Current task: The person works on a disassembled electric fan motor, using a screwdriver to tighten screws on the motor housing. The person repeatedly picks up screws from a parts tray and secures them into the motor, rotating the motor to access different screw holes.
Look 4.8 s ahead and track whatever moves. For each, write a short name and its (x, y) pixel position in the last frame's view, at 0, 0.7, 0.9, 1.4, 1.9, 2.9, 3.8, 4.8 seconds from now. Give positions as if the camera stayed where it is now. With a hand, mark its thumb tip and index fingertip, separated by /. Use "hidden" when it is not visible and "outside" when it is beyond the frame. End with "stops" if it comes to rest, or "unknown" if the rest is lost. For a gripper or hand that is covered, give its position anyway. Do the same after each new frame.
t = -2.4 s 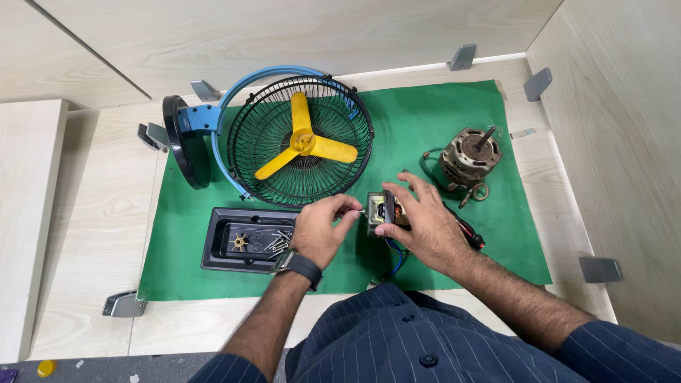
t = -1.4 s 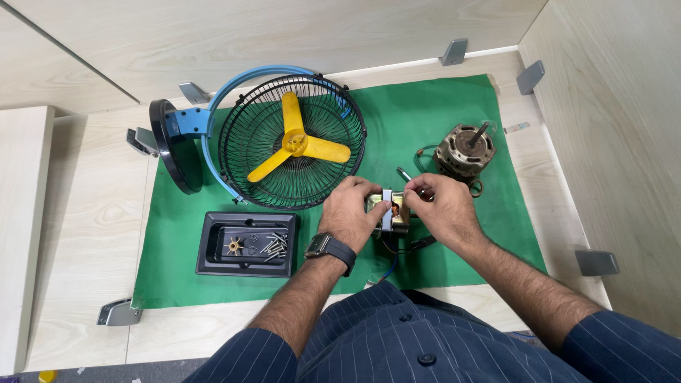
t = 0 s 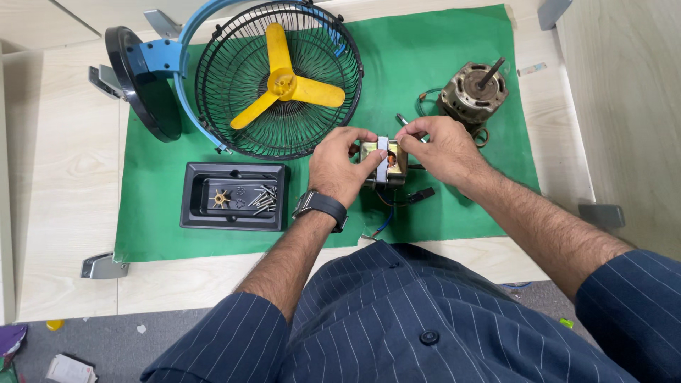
silver screw: (393, 140) (391, 141) (392, 141) (390, 142) (397, 142) (419, 142) (468, 143) hidden
left hand: (384, 155)/(372, 139) (382, 151)/(372, 139) (384, 148)/(373, 135) (390, 145)/(378, 131) (389, 153)/(379, 127) (385, 157)/(373, 146) (388, 156)/(380, 132) (384, 159)/(386, 132)
right hand: (403, 143)/(402, 141) (404, 143)/(404, 142) (401, 142)/(398, 142) (397, 142)/(395, 141) (410, 144)/(409, 140) (429, 147)/(427, 145) (479, 136)/(472, 132) (443, 177)/(455, 170)

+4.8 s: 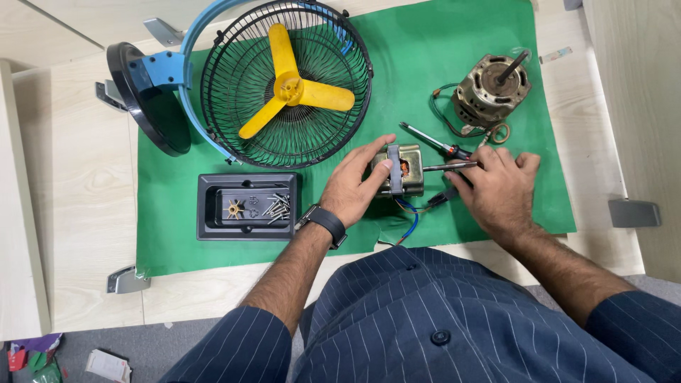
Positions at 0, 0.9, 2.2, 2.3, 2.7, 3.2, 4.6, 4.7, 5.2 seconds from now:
silver screw: hidden hidden hidden hidden hidden hidden (402, 144) (413, 143) (416, 149)
left hand: (388, 164)/(390, 135) (385, 160)/(379, 148) (281, 197)/(269, 198) (280, 197)/(270, 199) (269, 189)/(264, 192) (276, 182)/(271, 183) (383, 171)/(363, 137) (390, 182)/(370, 140) (392, 188)/(374, 156)
right hand: (451, 177)/(463, 170) (391, 146)/(390, 143) (397, 167)/(394, 148) (396, 166)/(394, 147) (398, 170)/(407, 128) (398, 217)/(391, 144) (412, 149)/(411, 141) (424, 150)/(418, 143) (429, 140)/(425, 139)

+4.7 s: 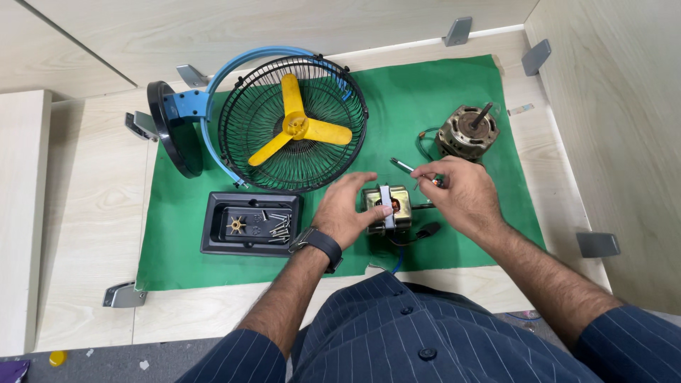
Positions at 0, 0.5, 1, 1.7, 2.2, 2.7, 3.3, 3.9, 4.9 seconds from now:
silver screw: (411, 177) (413, 182) (400, 187) (392, 187) (388, 184) (396, 186) (390, 187) (390, 187) hidden
left hand: (389, 210)/(373, 173) (391, 215)/(376, 186) (392, 216)/(376, 188) (390, 216)/(374, 191) (390, 216)/(374, 190) (389, 214)/(375, 181) (390, 216)/(376, 187) (390, 217)/(376, 190) (298, 211)/(294, 208)
right hand: (421, 183)/(415, 177) (424, 175)/(421, 174) (409, 189)/(408, 185) (404, 188)/(404, 187) (396, 188)/(400, 186) (406, 189)/(409, 186) (392, 187)/(394, 186) (391, 189)/(398, 186) (388, 204)/(377, 183)

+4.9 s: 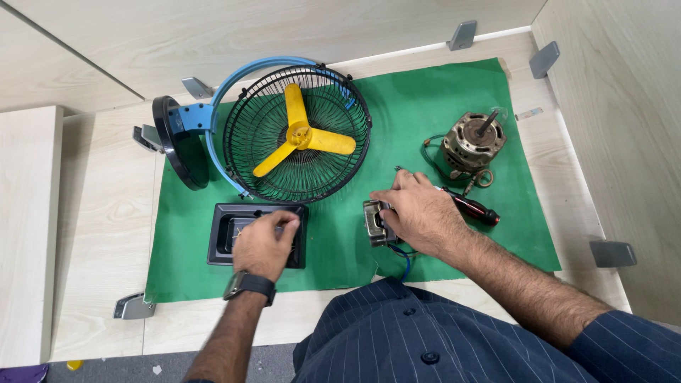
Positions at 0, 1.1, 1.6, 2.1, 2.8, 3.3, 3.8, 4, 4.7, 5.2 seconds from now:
silver screw: hidden hidden (275, 233) (277, 233) (331, 211) (379, 191) (378, 194) (379, 196) hidden hidden
left hand: (300, 224)/(296, 221) (275, 246)/(271, 241) (269, 239)/(270, 233) (268, 237)/(265, 227) (328, 198)/(336, 199) (374, 190)/(375, 180) (371, 196)/(374, 190) (373, 199)/(377, 188) (378, 199)/(377, 183) (372, 196)/(375, 184)
right hand: (388, 216)/(377, 195) (383, 226)/(380, 197) (384, 225)/(380, 196) (384, 225)/(380, 196) (384, 223)/(380, 194) (382, 221)/(385, 192) (383, 222)/(385, 192) (383, 223)/(386, 193) (383, 222)/(391, 199) (383, 223)/(391, 197)

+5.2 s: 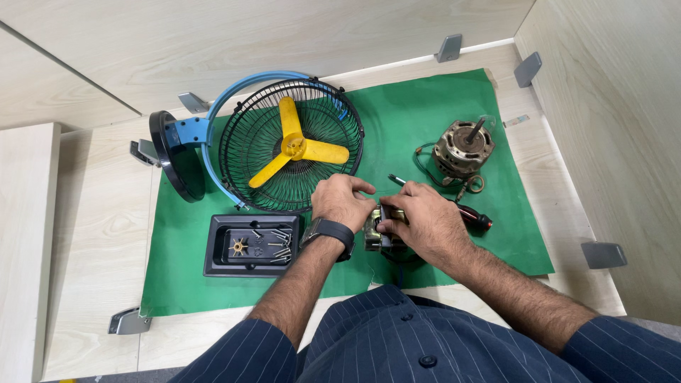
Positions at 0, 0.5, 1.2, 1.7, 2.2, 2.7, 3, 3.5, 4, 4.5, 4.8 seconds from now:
right hand: (379, 229)/(387, 203) (381, 229)/(388, 202) (379, 260)/(373, 196) (381, 260)/(377, 199) (379, 259)/(378, 198) stops

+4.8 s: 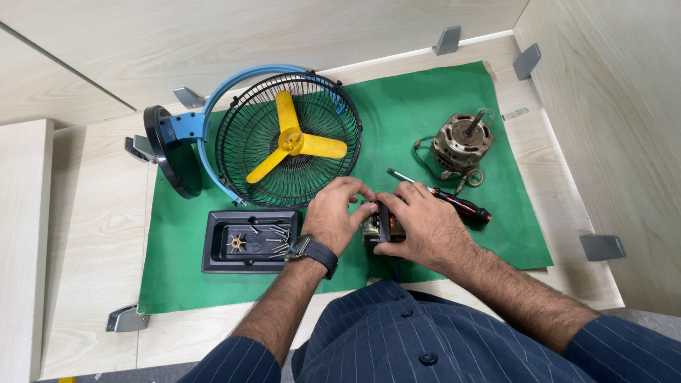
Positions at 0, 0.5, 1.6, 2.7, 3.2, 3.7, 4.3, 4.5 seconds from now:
left hand: (373, 209)/(369, 196) (376, 207)/(366, 185) (374, 211)/(364, 194) (373, 211)/(368, 198) (374, 211)/(369, 196) (374, 214)/(370, 200) (374, 208)/(369, 191) (383, 225)/(372, 197)

